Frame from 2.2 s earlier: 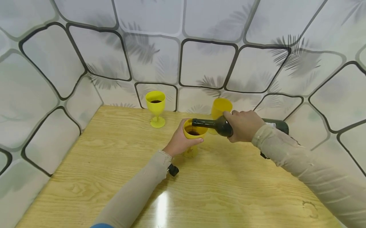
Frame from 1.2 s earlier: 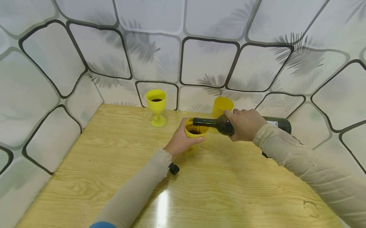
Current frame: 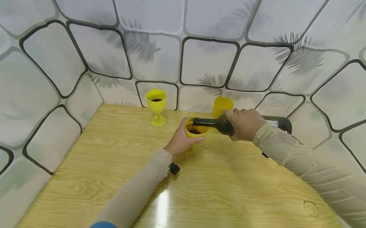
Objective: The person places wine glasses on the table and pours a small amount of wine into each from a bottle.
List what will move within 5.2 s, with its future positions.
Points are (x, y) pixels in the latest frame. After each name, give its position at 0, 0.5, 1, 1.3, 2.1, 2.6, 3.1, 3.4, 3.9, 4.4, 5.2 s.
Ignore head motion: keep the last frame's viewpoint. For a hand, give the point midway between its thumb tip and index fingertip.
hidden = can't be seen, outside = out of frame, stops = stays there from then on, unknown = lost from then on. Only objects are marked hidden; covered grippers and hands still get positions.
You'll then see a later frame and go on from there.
dark green wine bottle: (240, 125) (241, 125) (240, 126) (240, 126) (240, 125) (240, 124) (240, 126) (238, 127) (234, 128) (230, 129) (229, 132)
right hand: (230, 129) (230, 129) (230, 129) (230, 129) (230, 128) (230, 128) (229, 129) (228, 129) (225, 129) (222, 129) (222, 131)

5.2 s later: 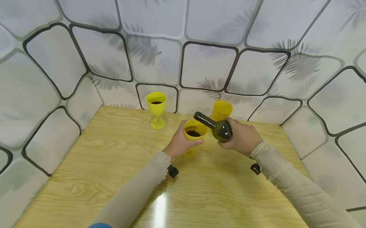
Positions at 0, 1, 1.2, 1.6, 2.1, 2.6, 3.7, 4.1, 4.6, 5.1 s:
dark green wine bottle: (228, 135) (250, 135) (254, 135) (256, 135) (258, 137) (260, 137) (262, 137) (255, 138) (243, 139) (239, 139)
orange-yellow plastic goblet: (194, 138) (190, 123) (188, 119) stops
orange-yellow plastic goblet: (220, 116) (220, 116) (220, 116) (220, 116) (220, 116) (220, 116) (218, 124) (205, 137) (196, 140) (196, 140)
left hand: (198, 130) (193, 113) (190, 109) (190, 108) (196, 113) (215, 118) (219, 120) (206, 132) (198, 136) (199, 134)
right hand: (221, 134) (245, 132) (249, 133) (251, 133) (253, 134) (255, 135) (257, 135) (249, 136) (236, 137) (233, 137)

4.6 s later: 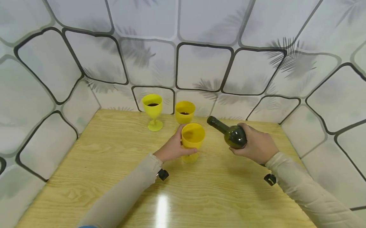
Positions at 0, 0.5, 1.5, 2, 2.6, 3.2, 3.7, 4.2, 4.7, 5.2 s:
dark green wine bottle: (240, 140) (236, 140) (237, 138) (240, 136) (241, 133) (241, 130) (241, 129) (240, 129) (239, 126) (238, 124)
right hand: (233, 138) (230, 138) (229, 137) (230, 137) (230, 135) (230, 133) (230, 132) (229, 131) (228, 129) (228, 126)

